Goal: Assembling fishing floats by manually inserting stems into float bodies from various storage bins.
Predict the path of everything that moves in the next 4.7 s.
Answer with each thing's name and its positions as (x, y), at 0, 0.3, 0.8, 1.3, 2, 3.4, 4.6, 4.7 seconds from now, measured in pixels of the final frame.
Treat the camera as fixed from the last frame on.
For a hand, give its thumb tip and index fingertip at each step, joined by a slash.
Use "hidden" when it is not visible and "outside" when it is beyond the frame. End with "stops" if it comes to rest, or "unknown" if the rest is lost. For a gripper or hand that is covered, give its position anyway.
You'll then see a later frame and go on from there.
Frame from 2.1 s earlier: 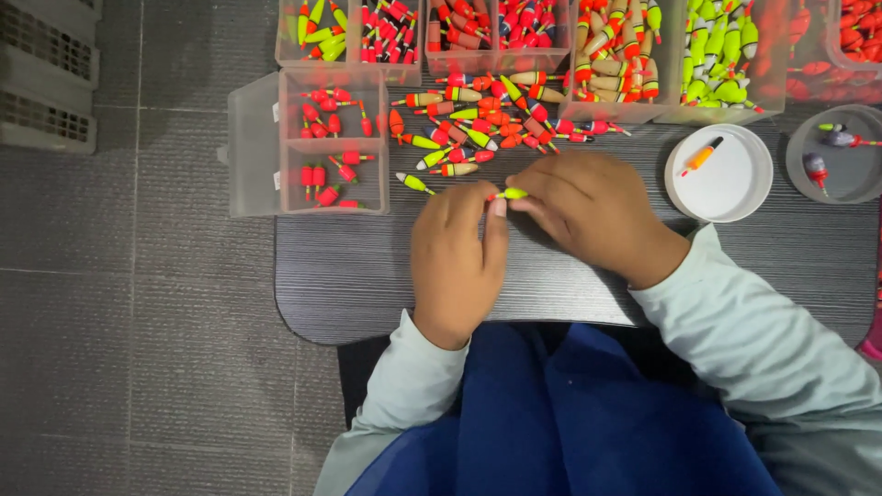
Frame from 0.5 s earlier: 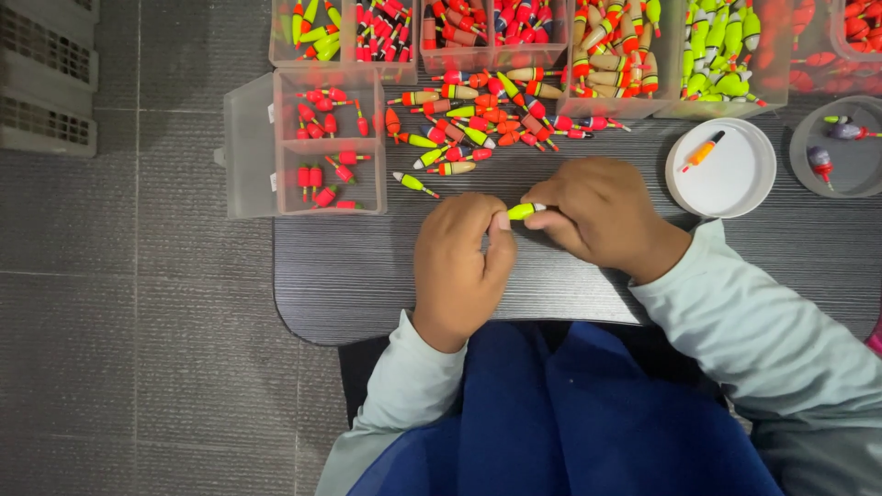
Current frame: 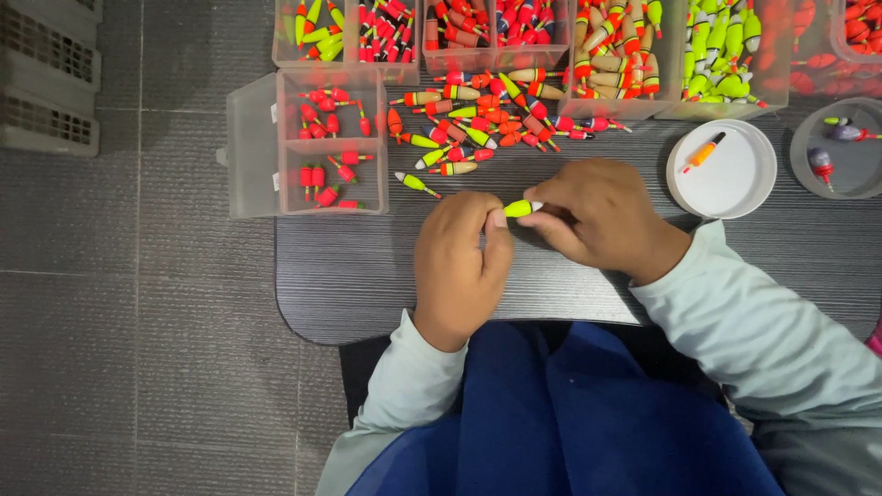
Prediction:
yellow float with white tip: (520, 209) (522, 211) (567, 163) hidden hidden hidden hidden hidden
slim yellow float with white tip: (412, 182) (412, 182) (412, 182) (412, 182) (509, 205) (514, 206) hidden hidden
left hand: (493, 210)/(504, 221) (493, 210)/(504, 221) (488, 204)/(497, 198) (382, 248)/(380, 228) (495, 208)/(497, 206) (513, 208)/(512, 191) (502, 204)/(494, 174) (503, 205)/(495, 175)
right hand: (522, 216)/(530, 195) (518, 228)/(527, 191) (566, 176)/(568, 170) (476, 185)/(481, 173) (525, 215)/(527, 197) (537, 206)/(527, 208) (655, 85)/(680, 98) (601, 119)/(607, 104)

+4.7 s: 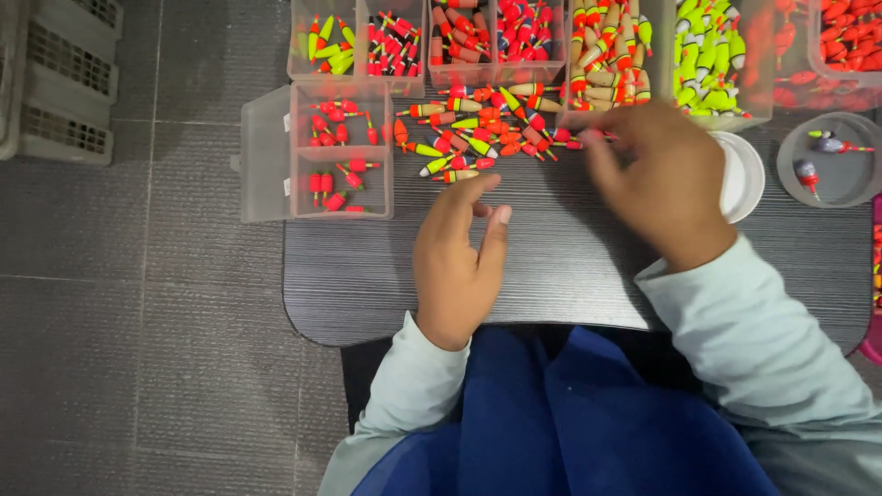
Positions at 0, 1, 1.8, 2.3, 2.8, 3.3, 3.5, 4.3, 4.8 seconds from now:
orange oval float: hidden (489, 178) (489, 178) (489, 178) (489, 178) (504, 181) (528, 155) (535, 156) (537, 155)
left hand: (503, 209)/(495, 181) (492, 202)/(507, 197) (509, 207)/(505, 188) (497, 197)/(502, 187) (473, 161)/(486, 163) (494, 72)/(498, 26) (522, 141)/(522, 133) (519, 150)/(523, 160) (518, 150)/(524, 160)
right hand: (595, 131)/(601, 117) (528, 214)/(525, 202) (528, 207)/(515, 205) (529, 197)/(516, 193) (521, 170)/(514, 162) (498, 189)/(502, 170) (521, 167)/(524, 144) (525, 169)/(533, 140) (532, 163)/(535, 145)

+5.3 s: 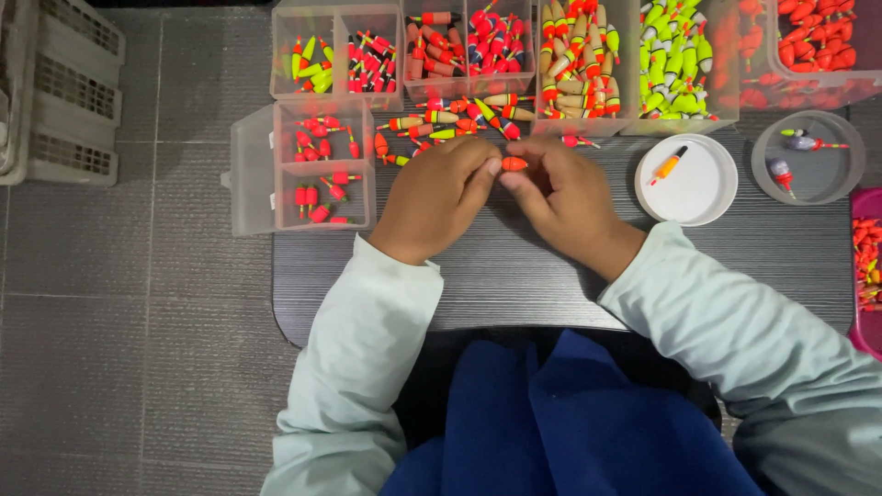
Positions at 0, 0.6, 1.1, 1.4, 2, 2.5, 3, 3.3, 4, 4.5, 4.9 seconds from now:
small red float: (463, 171) (463, 171) (463, 171) (484, 163) (510, 176) (522, 188) (523, 186) (523, 188) (523, 194) hidden hidden
left hand: (495, 161)/(502, 166) (496, 163)/(504, 164) (465, 185)/(457, 158) (477, 174)/(466, 166) (508, 180)/(512, 187) (512, 182)/(510, 199) (511, 178)/(507, 198) (513, 178)/(509, 196) (514, 187)/(513, 200) (297, 136)/(294, 146) (451, 155)/(451, 137)

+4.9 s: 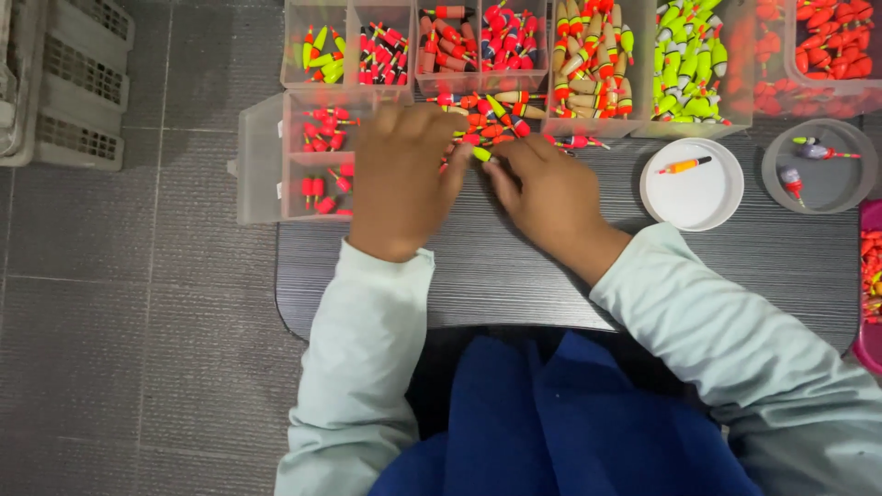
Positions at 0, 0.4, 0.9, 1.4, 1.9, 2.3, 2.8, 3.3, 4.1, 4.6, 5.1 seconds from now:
yellow float with white tip: (481, 153) (501, 160) (508, 162) (504, 166) (505, 165) (506, 165) (505, 163) hidden hidden hidden hidden
left hand: (461, 149)/(463, 131) (482, 150)/(479, 163) (486, 153)/(487, 165) (484, 153)/(485, 168) (484, 151)/(484, 164) (486, 151)/(487, 164) (487, 152)/(487, 156) (455, 157)/(436, 135) (456, 173)/(428, 159) (448, 174)/(426, 168) (447, 169)/(436, 159)
right hand: (489, 168)/(496, 152) (516, 163)/(509, 154) (507, 174)/(511, 151) (507, 173)/(506, 158) (503, 176)/(510, 152) (504, 177)/(512, 154) (508, 170)/(513, 154) (674, 59)/(699, 45) (628, 71)/(632, 11) (651, 43)/(642, 31) (624, 138)/(612, 95)

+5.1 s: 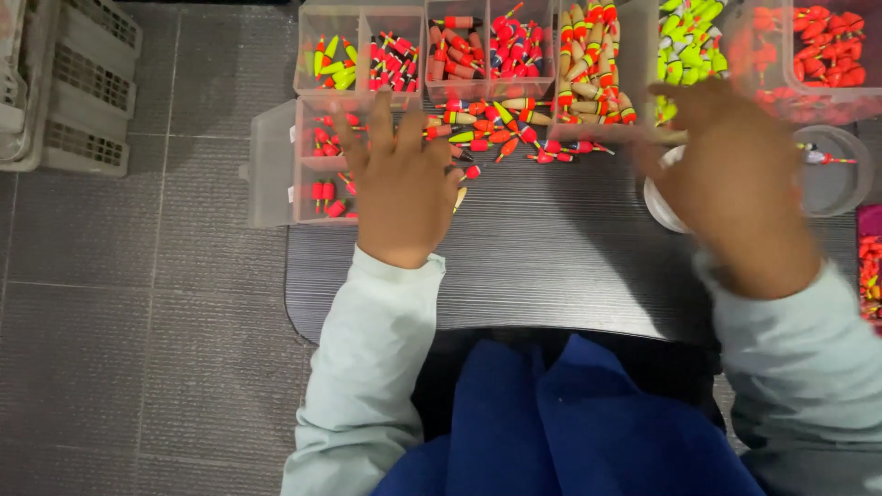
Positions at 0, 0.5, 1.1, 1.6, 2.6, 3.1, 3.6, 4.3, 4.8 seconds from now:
red and navy float: (470, 174) (481, 180) (559, 195) (555, 191) (551, 185) (553, 184) (551, 185) hidden hidden
tan float with orange and yellow bands: (459, 198) (459, 198) (459, 198) (459, 198) (459, 198) (459, 198) hidden hidden (552, 211)
left hand: (454, 173)/(444, 163) (465, 176)/(456, 168) (538, 204)/(540, 200) (541, 192)/(535, 202) (538, 184)/(540, 186) (538, 182)/(541, 183) (541, 181)/(544, 182) (457, 211)/(445, 190) (535, 216)/(531, 201)
right hand: (629, 142)/(617, 101) (484, 188)/(481, 169) (552, 203)/(555, 185) (549, 195)/(553, 181) (551, 190)/(550, 177) (552, 195)/(554, 174) (557, 184)/(554, 183) (561, 193)/(562, 163) (540, 217)/(536, 199)

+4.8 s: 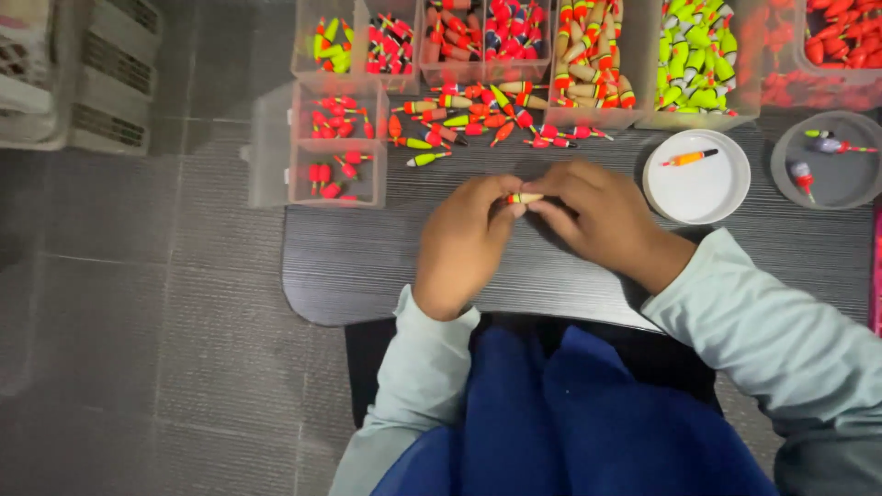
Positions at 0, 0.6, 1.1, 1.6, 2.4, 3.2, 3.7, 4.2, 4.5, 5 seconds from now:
tan float with orange and yellow bands: (524, 198) (529, 205) (539, 204) (542, 208) hidden hidden hidden hidden hidden hidden
red oval float: (583, 132) (583, 132) (583, 132) (583, 132) (583, 132) (528, 187) (525, 208) stops
left hand: (522, 206)/(520, 191) (507, 204)/(510, 201) (515, 208)/(516, 205) (521, 211)/(521, 206) (500, 198)/(497, 180) (510, 199)/(502, 176) (513, 210)/(514, 207) stops
right hand: (528, 207)/(525, 189) (535, 203)/(527, 199) (537, 214)/(536, 191) (542, 209)/(536, 200) (616, 119)/(630, 98) (524, 195)/(527, 178) (520, 212)/(520, 199) stops

